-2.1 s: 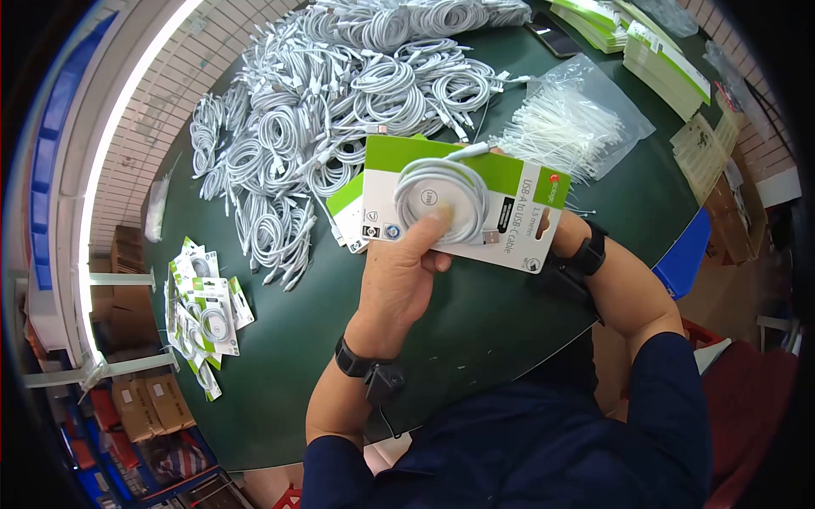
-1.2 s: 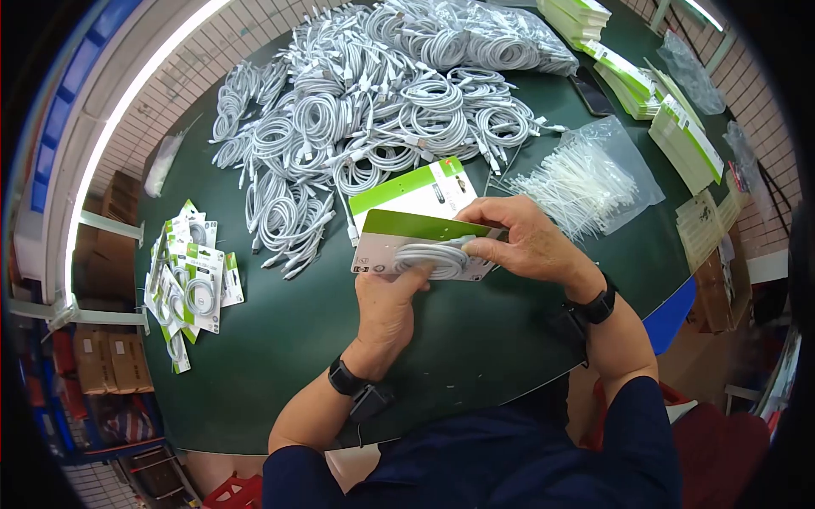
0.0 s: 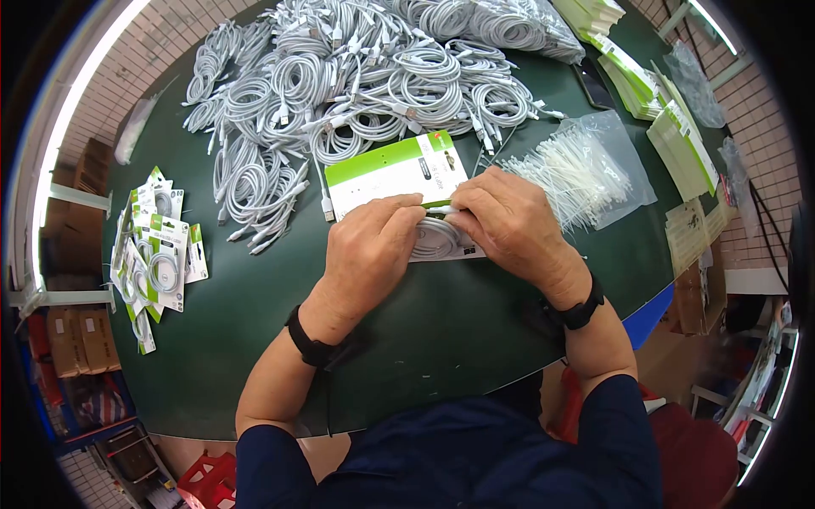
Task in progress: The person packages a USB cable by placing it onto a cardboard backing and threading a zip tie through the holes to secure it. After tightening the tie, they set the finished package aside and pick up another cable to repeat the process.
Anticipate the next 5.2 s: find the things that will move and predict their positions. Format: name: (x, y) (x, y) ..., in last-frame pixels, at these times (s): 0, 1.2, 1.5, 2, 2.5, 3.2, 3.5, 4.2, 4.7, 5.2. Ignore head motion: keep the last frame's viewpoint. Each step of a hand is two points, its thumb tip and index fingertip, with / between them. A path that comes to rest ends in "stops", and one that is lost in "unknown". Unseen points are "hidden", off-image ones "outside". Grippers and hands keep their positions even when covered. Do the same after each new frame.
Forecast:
green and white cardboard backing card: (433, 232) (447, 222) (454, 221) (455, 218) (450, 216) (431, 176) (430, 176) (484, 239) (500, 269) (491, 257)
coiled white USB cable: (430, 238) (446, 230) (451, 230) (455, 230) (451, 228) (399, 194) (401, 197) (465, 248) (489, 274) (482, 264)
white zip tie: hidden hidden hidden hidden hidden hidden hidden hidden (500, 205) (480, 222)
left hand: (405, 229)/(418, 211) (421, 220)/(433, 204) (428, 219)/(440, 203) (431, 227)/(446, 211) (428, 226)/(442, 213) (363, 187)/(370, 171) (366, 181)/(365, 167) (436, 239)/(447, 232) (465, 275)/(474, 271) (459, 268)/(464, 264)
right hand: (456, 218)/(464, 206) (471, 218)/(478, 200) (478, 217)/(482, 200) (465, 229)/(474, 210) (462, 223)/(478, 214) (517, 208)/(518, 192) (502, 229)/(507, 221) (516, 175)/(515, 174) (497, 167)/(494, 170) (472, 188)/(477, 197)

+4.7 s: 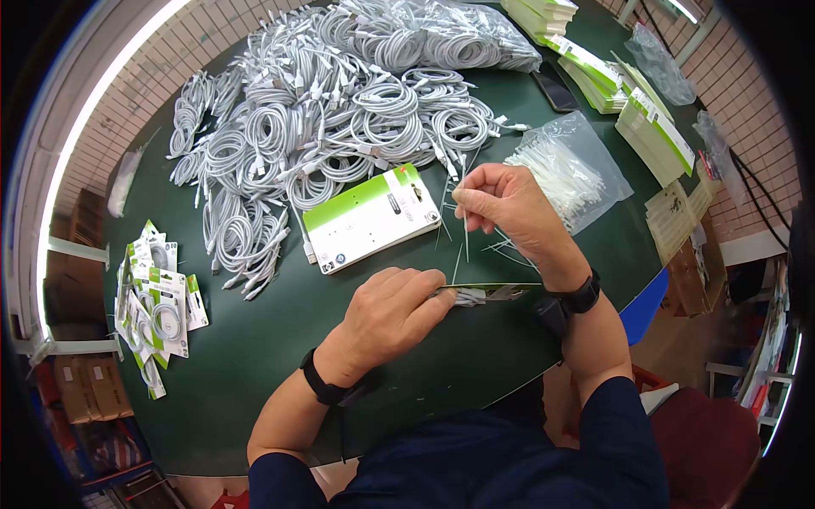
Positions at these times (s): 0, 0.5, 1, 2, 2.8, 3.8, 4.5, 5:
green and white cardboard backing card: (471, 291) (461, 281) (463, 280) (463, 280) (465, 275) (462, 274) (459, 275) (463, 282)
coiled white USB cable: (461, 298) (453, 289) (454, 287) (453, 288) (451, 283) (450, 282) (451, 285) (453, 293)
white zip tie: (466, 229) (449, 249) (440, 249) (449, 250) (444, 234) (436, 249) (451, 290) (456, 287)
left hand: (439, 301)/(446, 297) (433, 295)/(435, 291) (434, 292)/(436, 288) (432, 292)/(436, 288) (424, 289)/(434, 283) (422, 289)/(435, 280) (428, 291)/(434, 286) (424, 294)/(434, 291)
right hand: (458, 194)/(457, 197) (437, 217)/(444, 225) (435, 216)/(438, 221) (441, 204)/(440, 221) (443, 202)/(443, 207) (433, 241)/(433, 242) (439, 245)/(438, 245) (439, 272)/(436, 265)

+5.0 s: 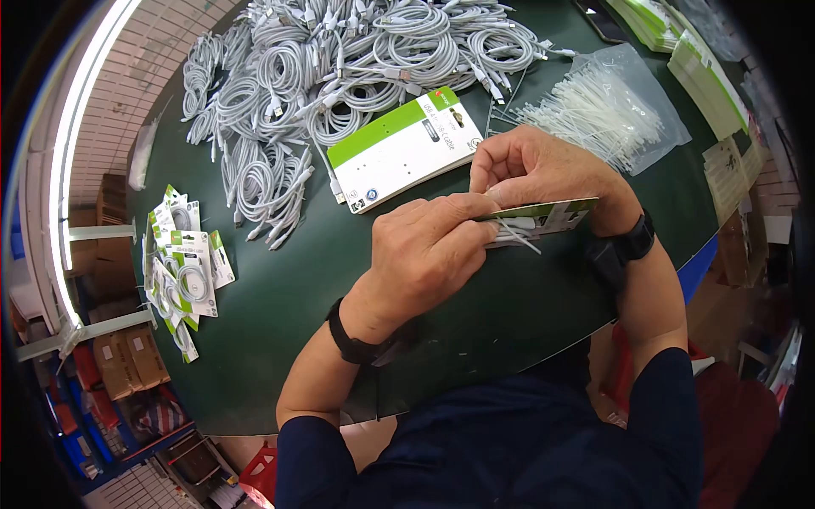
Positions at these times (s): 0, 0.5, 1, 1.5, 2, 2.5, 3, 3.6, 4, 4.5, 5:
green and white cardboard backing card: (516, 220) (506, 227) (489, 232) (488, 229) (490, 229) (492, 231) (497, 237) (495, 237) (489, 233) (480, 223) (464, 210)
coiled white USB cable: (504, 233) (486, 239) (475, 233) (472, 228) (474, 230) (477, 231) (485, 237) (481, 236) (476, 234) (467, 226) (452, 217)
white zip tie: (507, 227) (489, 181) (468, 178) (467, 174) (457, 174) (456, 174) (458, 167) (457, 157) (479, 192) (469, 206) (454, 200)
left hand: (470, 234)/(482, 230) (457, 230)/(467, 210) (455, 220)/(459, 205) (451, 216)/(456, 198) (449, 219)/(457, 200) (453, 219)/(461, 202) (460, 226)/(468, 207) (460, 223)/(465, 198) (455, 220)/(463, 194) (441, 215)/(457, 194) (427, 209)/(441, 184)
right hand: (488, 208)/(483, 199) (495, 146)/(489, 149) (475, 212)/(466, 178) (478, 214)/(465, 184) (463, 189)/(470, 179) (459, 179)/(464, 174) (458, 176)/(464, 167) (459, 175)/(455, 163) (480, 215)/(463, 203) (481, 212)/(464, 202) (478, 207)/(464, 206)

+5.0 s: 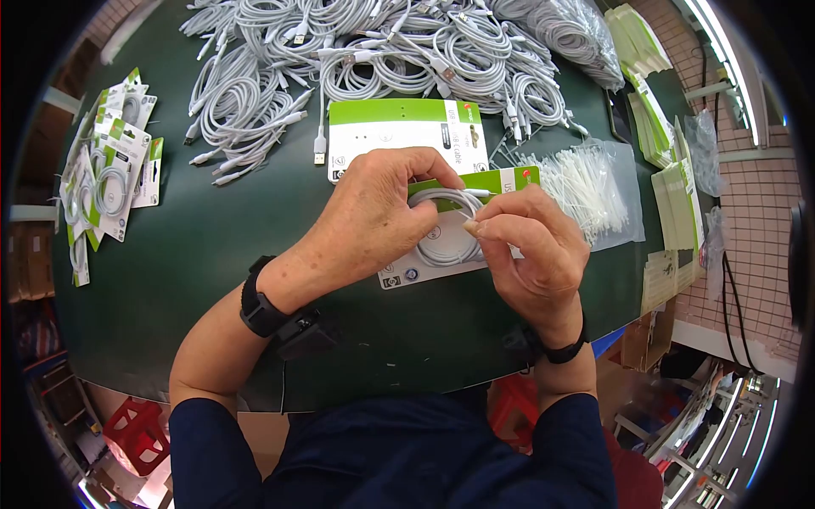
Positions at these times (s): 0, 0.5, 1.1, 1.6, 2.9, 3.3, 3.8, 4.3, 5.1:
green and white cardboard backing card: (458, 227) (457, 229) (458, 230) (457, 231) (429, 188) (448, 199) (481, 259) (495, 268) (480, 162)
coiled white USB cable: (444, 228) (444, 229) (445, 230) (445, 230) (403, 201) (419, 217) (459, 265) (482, 271) (453, 188)
left hand: (423, 210)/(446, 192) (424, 209)/(444, 193) (424, 209)/(444, 194) (426, 210)/(446, 194) (400, 165)/(400, 143) (415, 186)/(417, 165) (425, 245)/(486, 222) (463, 266)/(488, 254) (447, 176)/(439, 109)
right hand: (480, 230)/(483, 226) (479, 233)/(483, 232) (478, 232)/(482, 230) (476, 231)/(477, 230) (470, 218)/(478, 192) (436, 226)/(454, 200) (484, 203)/(487, 201) (481, 206)/(479, 205) (483, 191)/(474, 161)

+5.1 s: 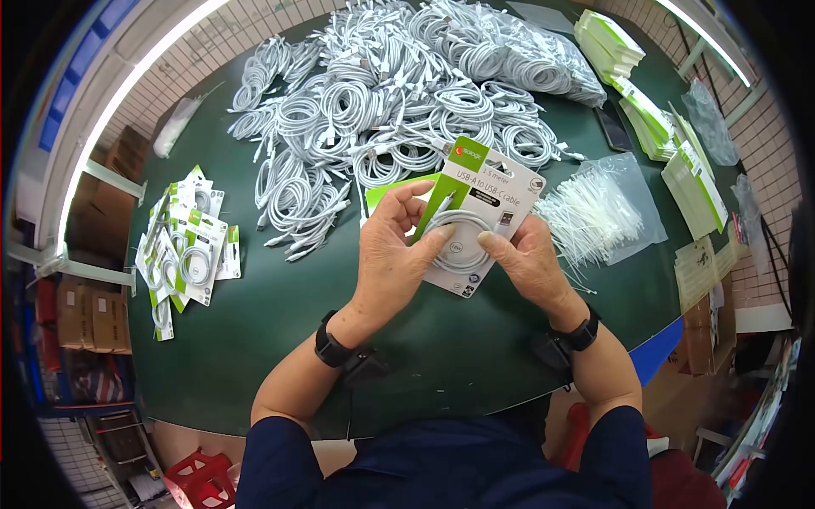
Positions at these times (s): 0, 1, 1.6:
green and white cardboard backing card: (474, 216) (478, 232) (509, 231)
coiled white USB cable: (458, 241) (475, 258) (496, 259)
left hand: (451, 233)/(435, 185) (483, 246)/(487, 227) (488, 263)/(483, 205)
right hand: (480, 237)/(474, 216) (480, 237)/(483, 203) (518, 203)/(517, 190)

